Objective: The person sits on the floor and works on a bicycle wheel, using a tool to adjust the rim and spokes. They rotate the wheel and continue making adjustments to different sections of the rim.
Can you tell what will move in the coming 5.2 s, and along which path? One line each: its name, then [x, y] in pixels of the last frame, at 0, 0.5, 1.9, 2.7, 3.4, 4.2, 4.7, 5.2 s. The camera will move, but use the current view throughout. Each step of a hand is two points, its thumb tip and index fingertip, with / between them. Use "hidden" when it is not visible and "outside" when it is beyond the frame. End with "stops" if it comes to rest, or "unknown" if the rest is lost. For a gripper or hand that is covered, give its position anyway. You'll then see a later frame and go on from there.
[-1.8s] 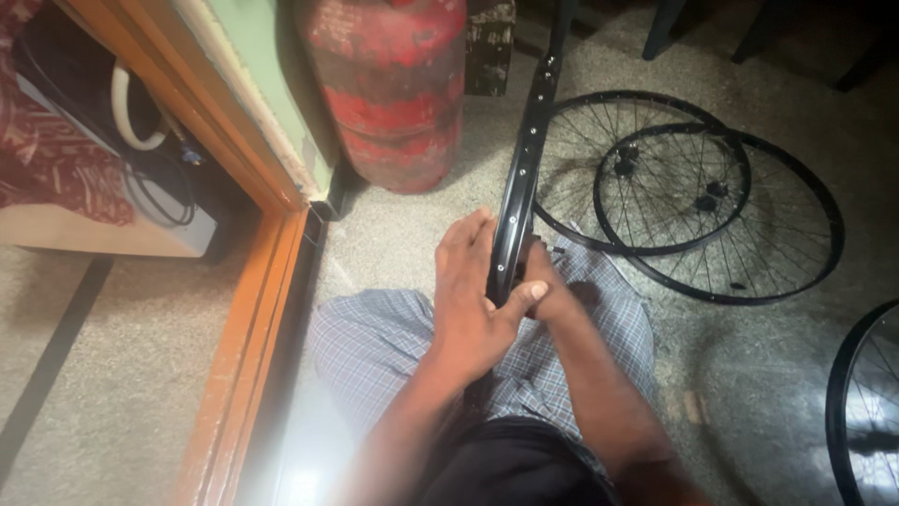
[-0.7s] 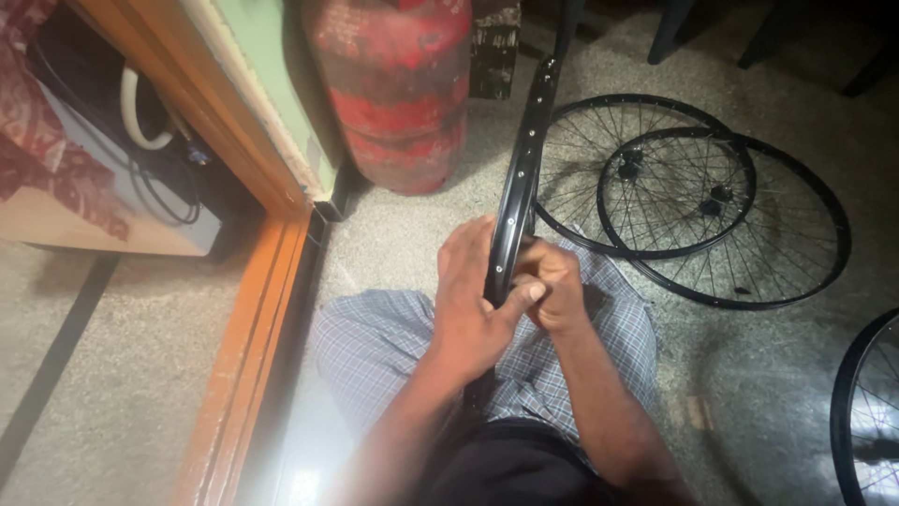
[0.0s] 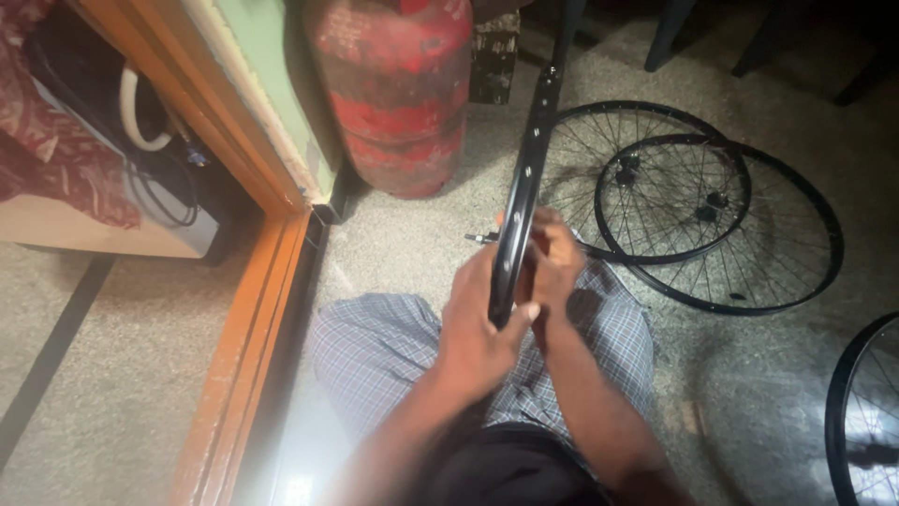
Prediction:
left hand: [532, 312]/[507, 250] [538, 294]/[497, 224] [532, 301]/[487, 225] [519, 325]/[468, 250] [526, 289]/[476, 219] [524, 296]/[484, 226] [520, 314]/[466, 248] [527, 299]/[494, 245]
right hand: [525, 234]/[529, 218] [522, 251]/[517, 229] [491, 264]/[491, 247] [500, 273]/[493, 245] [505, 252]/[490, 241] [517, 271]/[511, 262] [493, 285]/[492, 258] [521, 265]/[522, 241]

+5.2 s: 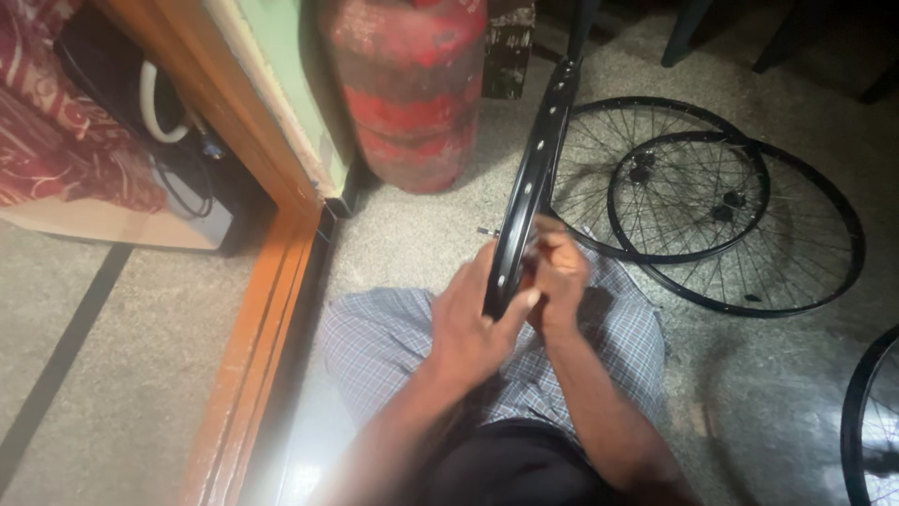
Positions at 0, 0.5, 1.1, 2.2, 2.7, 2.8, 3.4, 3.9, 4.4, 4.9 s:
black spoked bicycle wheel: [518, 222] [513, 224] [513, 221] [504, 226] [495, 224] [496, 225] [507, 223] stops
small metal spoke wrench: hidden [514, 249] hidden [511, 262] [504, 261] [505, 262] [509, 267] [512, 271] [511, 274] [513, 250]
left hand: [536, 294]/[503, 238] [533, 271]/[500, 216] [546, 281]/[504, 224] [525, 281]/[487, 224] [525, 279]/[476, 213] [528, 282]/[477, 215] [532, 288]/[491, 224] [529, 289]/[493, 227] [532, 299]/[489, 230] [521, 284]/[498, 228]
right hand: [531, 261]/[532, 237] [517, 258]/[510, 246] [509, 267]/[504, 254] [528, 261]/[528, 244] [513, 261]/[504, 248] [511, 258]/[507, 250] [501, 261]/[504, 250] [507, 265]/[509, 255] [510, 267]/[512, 253] [525, 247]/[517, 239]

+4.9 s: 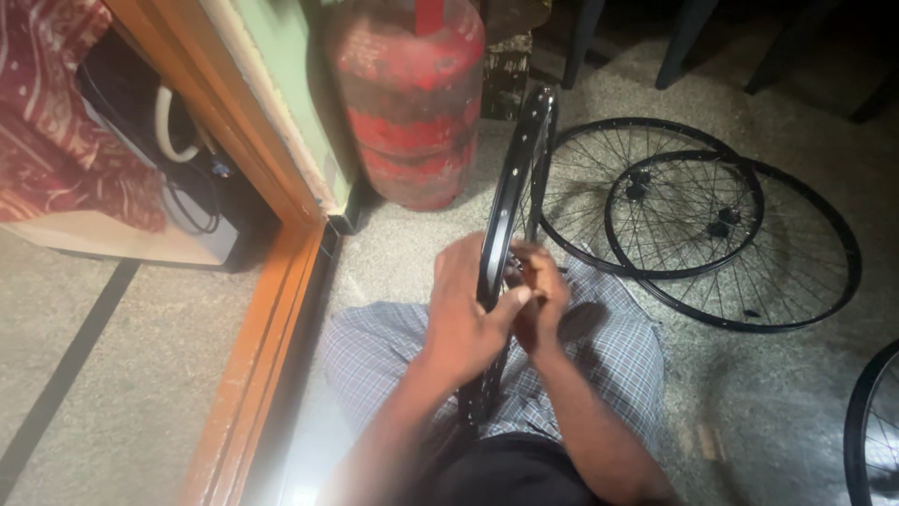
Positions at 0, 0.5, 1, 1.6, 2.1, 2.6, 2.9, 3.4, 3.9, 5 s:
left hand: [522, 296]/[498, 242] [529, 294]/[501, 231] [526, 293]/[487, 229] [525, 311]/[483, 244] [523, 291]/[487, 225] [524, 298]/[482, 229] [525, 294]/[493, 231] [524, 293]/[480, 230] [521, 292]/[478, 230] [520, 293]/[486, 232]
right hand: [526, 262]/[519, 253] [517, 274]/[514, 262] [492, 276]/[487, 254] [496, 265]/[493, 249] [522, 264]/[520, 252] [508, 261]/[494, 247] [516, 267]/[504, 247] [498, 253]/[490, 246] [505, 267]/[500, 255] [514, 245]/[505, 240]

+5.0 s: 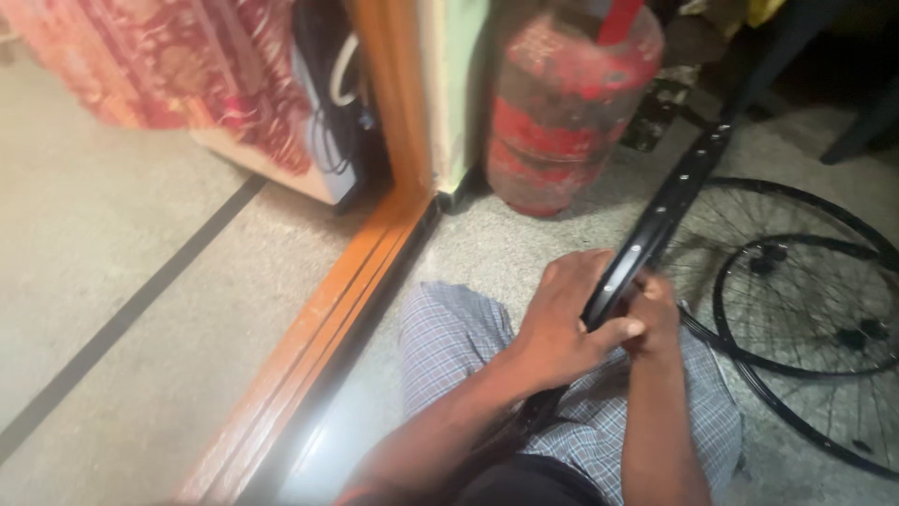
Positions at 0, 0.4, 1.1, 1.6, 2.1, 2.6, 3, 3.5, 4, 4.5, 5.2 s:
black spoked bicycle wheel: [629, 263] [607, 254] [630, 266] [631, 267] [638, 268] [650, 277] [651, 269] [645, 277] [649, 274] [647, 273] [653, 282]
left hand: [638, 331]/[623, 258] [626, 311]/[598, 240] [642, 335]/[625, 262] [639, 341]/[608, 263] [640, 348]/[609, 267] [642, 382]/[617, 288] [649, 348]/[633, 283] [648, 343]/[631, 257] [655, 347]/[636, 267] [648, 350]/[625, 269] [650, 359]/[643, 282]
right hand: [621, 275]/[611, 267] [611, 317]/[608, 310] [616, 313]/[619, 300] [614, 321]/[615, 295] [596, 307]/[601, 300] [618, 325]/[631, 325] [629, 326]/[637, 319] [615, 309]/[613, 291] [590, 312]/[590, 290] [595, 305]/[605, 301] [617, 313]/[621, 304]

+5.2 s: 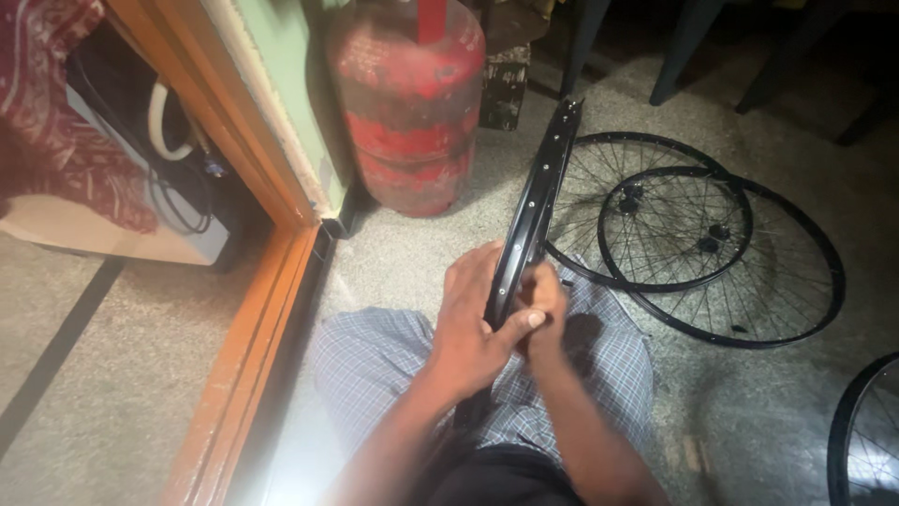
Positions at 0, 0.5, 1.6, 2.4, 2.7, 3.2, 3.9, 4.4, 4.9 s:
black spoked bicycle wheel: [521, 250] [521, 250] [512, 248] [507, 246] [510, 242] [516, 242] [570, 210] [548, 216] [489, 207]
left hand: [539, 320]/[513, 252] [525, 353]/[506, 294] [537, 306]/[507, 239] [531, 307]/[493, 240] [533, 311]/[494, 243] [536, 310]/[497, 239] [564, 285]/[527, 230] [541, 295]/[511, 244] [527, 287]/[500, 251]
right hand: [514, 284]/[517, 274] [514, 284]/[520, 277] [522, 282]/[521, 270] [515, 286]/[521, 268] [492, 292]/[494, 282] [518, 290]/[520, 282] [519, 284]/[533, 247] [507, 289]/[515, 256] [510, 296]/[510, 266]

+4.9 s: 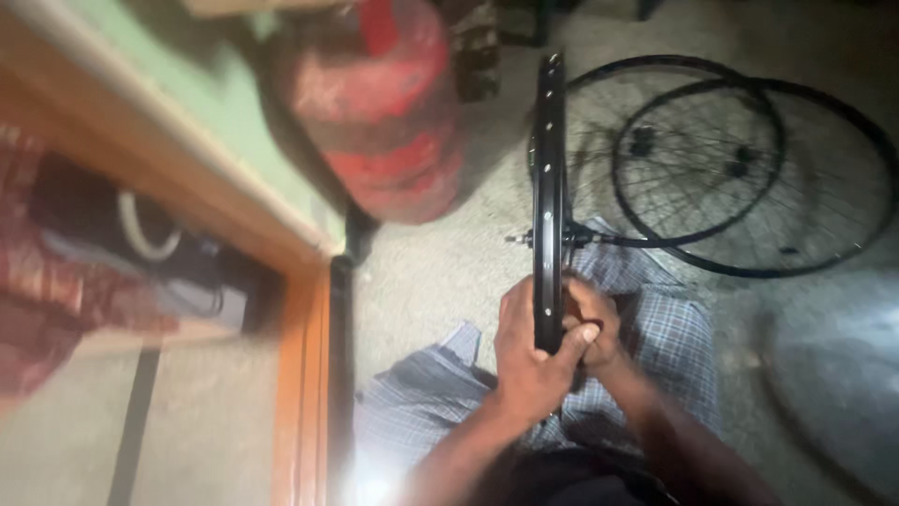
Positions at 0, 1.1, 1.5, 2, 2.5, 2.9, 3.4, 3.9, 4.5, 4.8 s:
black spoked bicycle wheel: [549, 236] [565, 300] [551, 300] [567, 300] [551, 302] [547, 299] [553, 292] [558, 290] [551, 302] [550, 301]
small metal spoke wrench: hidden hidden hidden [573, 326] hidden hidden hidden hidden [556, 343] [567, 328]
left hand: [593, 328]/[562, 285] [592, 360]/[560, 285] [584, 358]/[547, 278] [580, 382]/[557, 318] [577, 356]/[539, 286] [582, 366]/[547, 289] [578, 362]/[542, 292] [582, 374]/[544, 300] [571, 379]/[546, 307] [584, 381]/[539, 283]
right hand: [566, 315]/[565, 282] [574, 287]/[557, 293] [565, 292]/[555, 275] [573, 320]/[581, 314] [562, 300]/[544, 286] [549, 314]/[549, 291] [563, 329]/[560, 328] [568, 340]/[555, 316] [552, 343]/[565, 330] [561, 329]/[561, 318]

